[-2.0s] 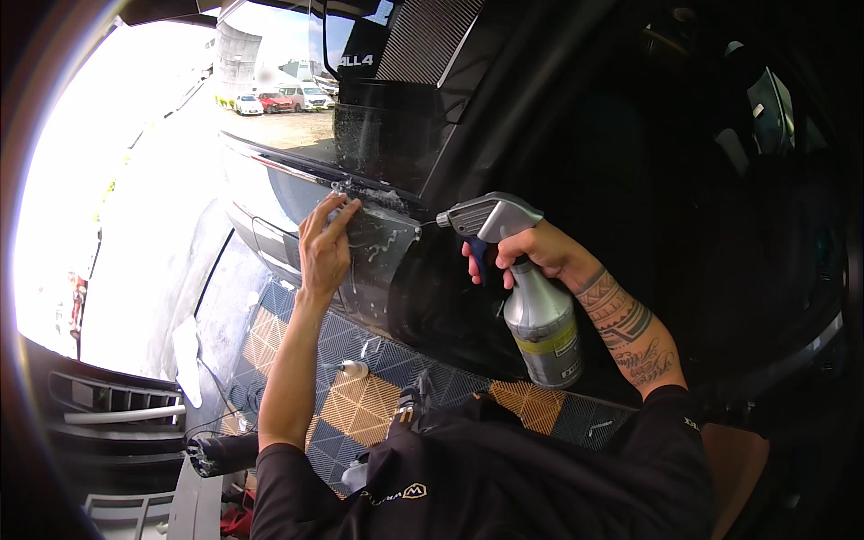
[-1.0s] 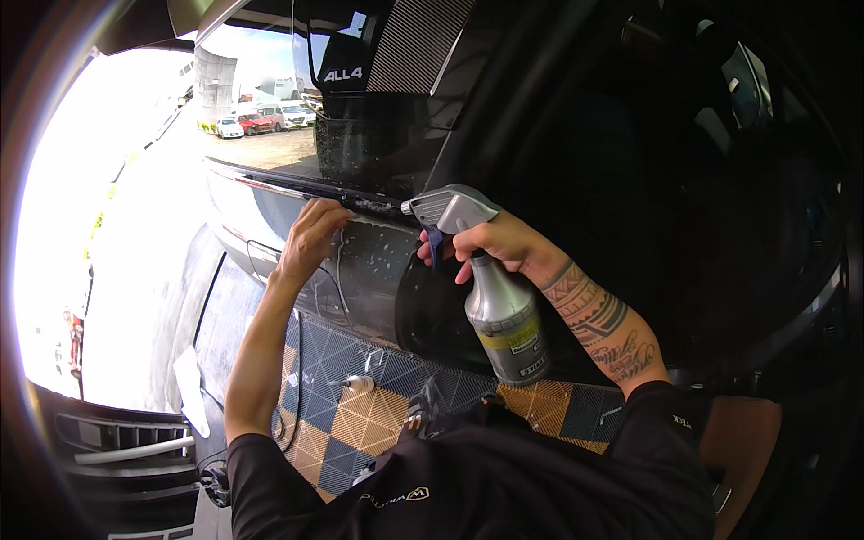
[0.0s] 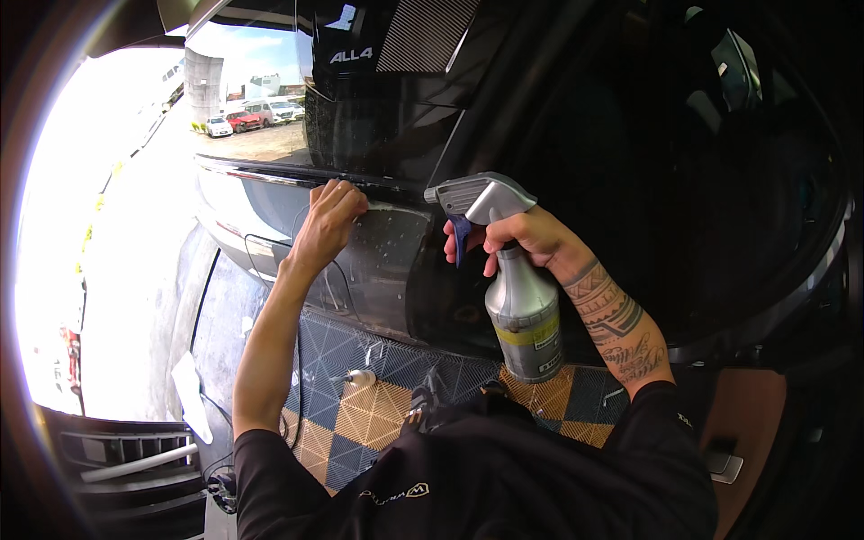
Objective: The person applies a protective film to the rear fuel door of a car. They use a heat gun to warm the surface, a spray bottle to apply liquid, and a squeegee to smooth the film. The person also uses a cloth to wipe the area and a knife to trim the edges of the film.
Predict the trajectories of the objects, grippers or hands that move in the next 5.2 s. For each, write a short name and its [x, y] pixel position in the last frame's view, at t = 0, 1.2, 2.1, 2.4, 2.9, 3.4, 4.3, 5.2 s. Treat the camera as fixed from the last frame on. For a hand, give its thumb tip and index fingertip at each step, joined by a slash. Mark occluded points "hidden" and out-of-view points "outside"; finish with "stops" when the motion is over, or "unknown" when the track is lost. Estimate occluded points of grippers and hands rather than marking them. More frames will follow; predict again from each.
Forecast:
silver trigger spray bottle: [521, 308] [527, 305] [534, 278] [460, 297] [306, 426] [255, 522] hidden hidden
left hand: [358, 209]/[365, 202] [382, 217]/[395, 209] [348, 205]/[367, 184] [433, 304]/[444, 288] [307, 434]/[313, 427] [247, 529]/[250, 528] [200, 511]/[216, 503] [130, 330]/[154, 325]
right hand: [494, 244]/[456, 230] [492, 239]/[458, 227] [531, 229]/[492, 183] [467, 268]/[446, 223] [343, 448]/[312, 426] [301, 428]/[298, 422] [202, 488]/[202, 484] [466, 211]/[479, 193]

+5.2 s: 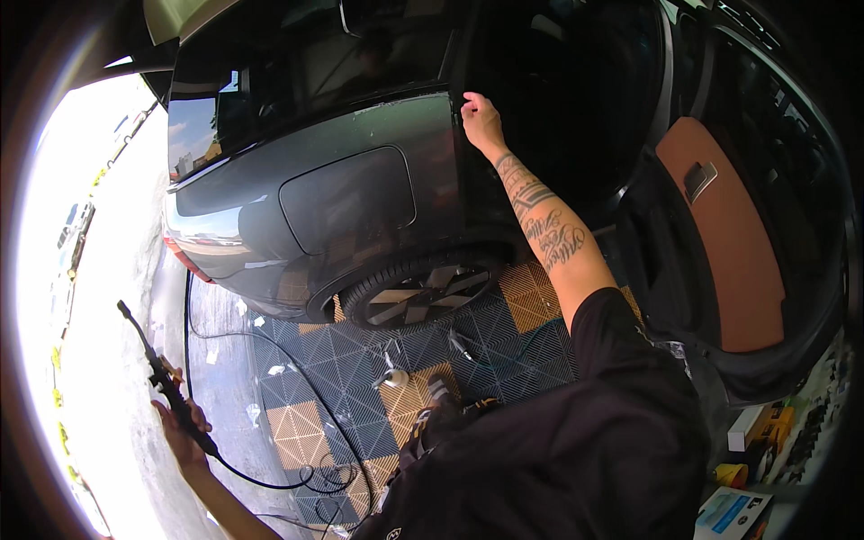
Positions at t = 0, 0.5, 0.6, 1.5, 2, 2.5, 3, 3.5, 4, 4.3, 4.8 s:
black spray wand with hose: [169, 385] [202, 117] [237, 98] [317, 66] [358, 55] [358, 63] [325, 65] [368, 66] [282, 208] outside outside
left hand: [149, 399]/[179, 380] [200, 141]/[186, 137] [229, 118]/[215, 111] [315, 72]/[309, 71] [363, 61]/[357, 55] [362, 68]/[358, 58] [332, 77]/[327, 64] [365, 55]/[363, 54] [306, 240]/[280, 248] outside outside
right hand: [464, 106]/[466, 94] [447, 80]/[443, 81] [444, 85]/[443, 85] [436, 104]/[439, 101] [429, 101]/[429, 99] [426, 101]/[426, 100] [424, 100]/[424, 100] [431, 78]/[421, 81] [475, 101]/[464, 100] [494, 228]/[496, 231] [464, 320]/[463, 314]

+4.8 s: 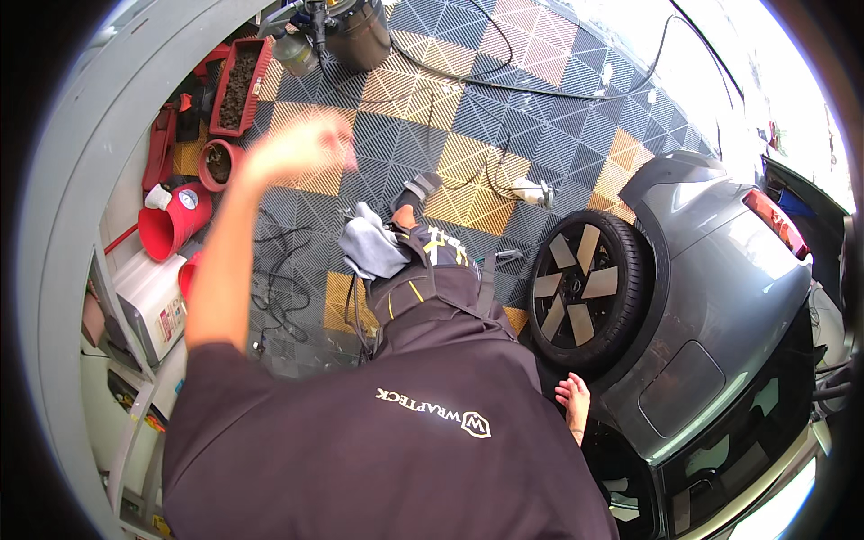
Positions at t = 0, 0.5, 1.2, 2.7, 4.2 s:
grey microfiber cloth: [370, 246] [394, 249] [533, 267] [626, 375] [623, 395]
left hand: [348, 163]/[355, 137] [411, 329]/[415, 311] [573, 415]/[596, 404] [669, 446]/[692, 448] [654, 447]/[665, 455]
right hand: [569, 380]/[569, 373] [511, 276]/[505, 262] [600, 398]/[606, 386] [662, 445]/[668, 451] [656, 463]/[663, 462]

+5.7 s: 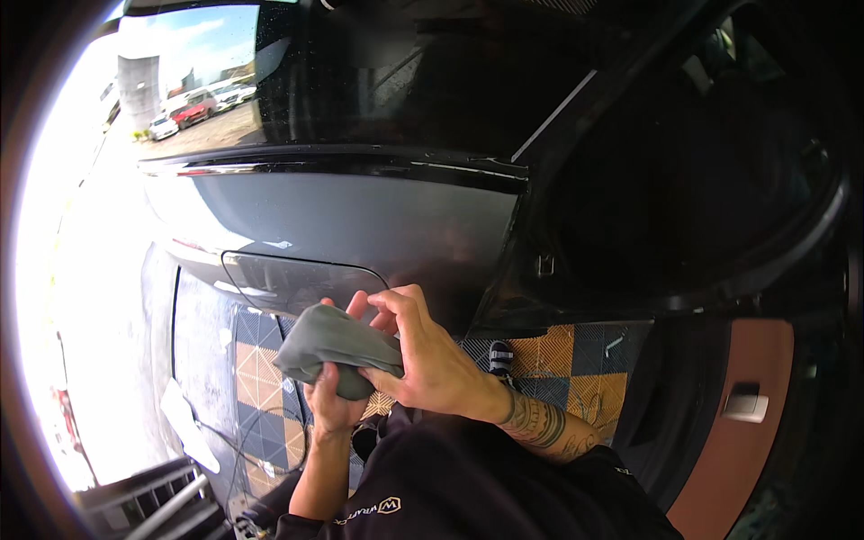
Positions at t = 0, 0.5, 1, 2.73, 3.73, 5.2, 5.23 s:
grey microfiber cloth: [335, 348] [366, 445] [298, 288] [235, 275] [460, 477] hidden hidden
left hand: [328, 363]/[329, 298] [324, 482]/[320, 338] [318, 347]/[278, 317] [235, 215]/[237, 214] [457, 489]/[413, 467] outside outside
right hand: [367, 371]/[374, 301] [485, 414]/[468, 393] [240, 253]/[244, 238] [561, 337]/[561, 336] [537, 338]/[530, 333] [331, 482]/[335, 474] [333, 479]/[337, 472]

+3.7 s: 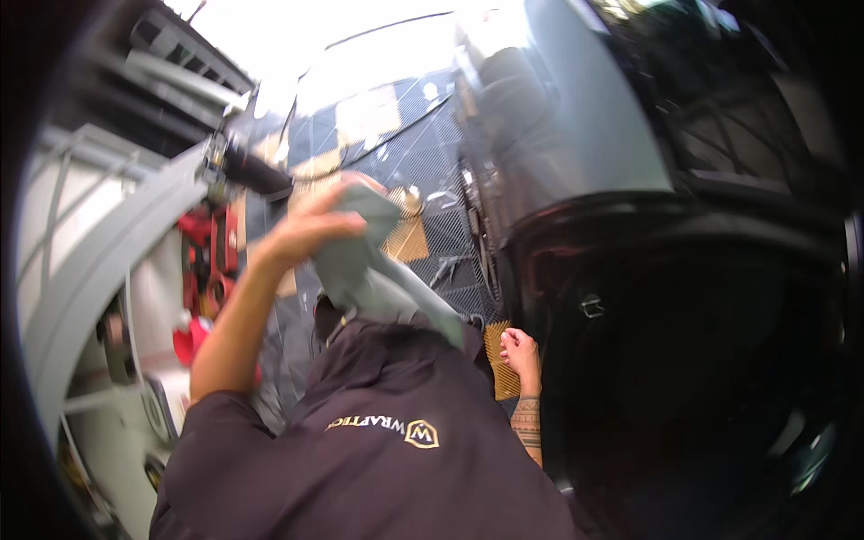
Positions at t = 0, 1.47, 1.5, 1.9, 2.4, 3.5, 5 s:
grey microfiber cloth: [367, 256] hidden hidden [210, 258] [210, 258] hidden hidden
grey air blow gun with bent nozzle: hidden hidden hidden [416, 253] [416, 253] [401, 265] [382, 89]
left hand: [357, 250]/[367, 210] [253, 309]/[243, 305] [250, 306]/[241, 301] [225, 224]/[229, 221] [239, 188]/[245, 189] [306, 259]/[311, 258] [543, 241]/[606, 243]
right hand: [503, 337]/[505, 331] [299, 207]/[307, 210] [302, 208]/[310, 210] [319, 213]/[325, 218] [291, 264]/[300, 277] [387, 275]/[401, 281] [376, 127]/[433, 94]

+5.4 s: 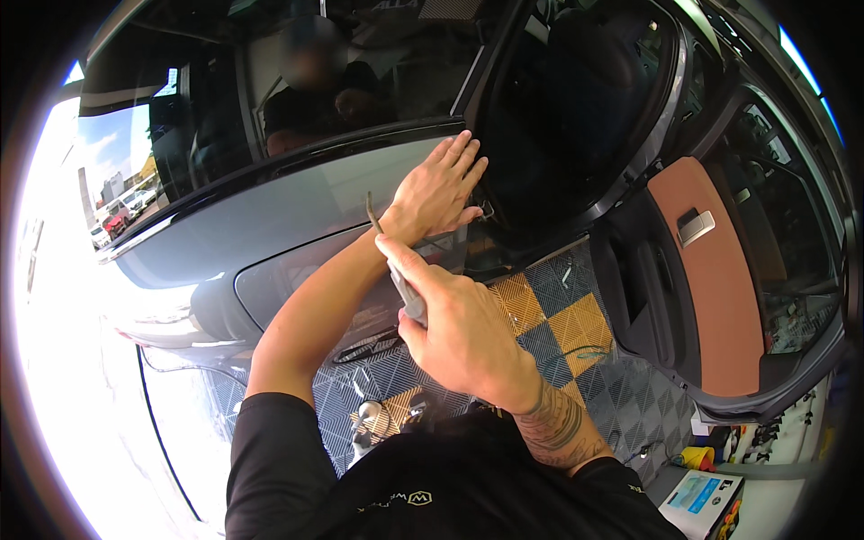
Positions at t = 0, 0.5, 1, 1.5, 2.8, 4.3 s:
grey air blow gun with bent nozzle: [405, 286] [390, 278] [377, 271] [373, 266] [424, 227] [442, 215]
right hand: [403, 322]/[383, 241] [401, 305]/[384, 229] [386, 300]/[376, 227] [380, 291]/[377, 222] [420, 257]/[422, 190] [433, 247]/[437, 180]

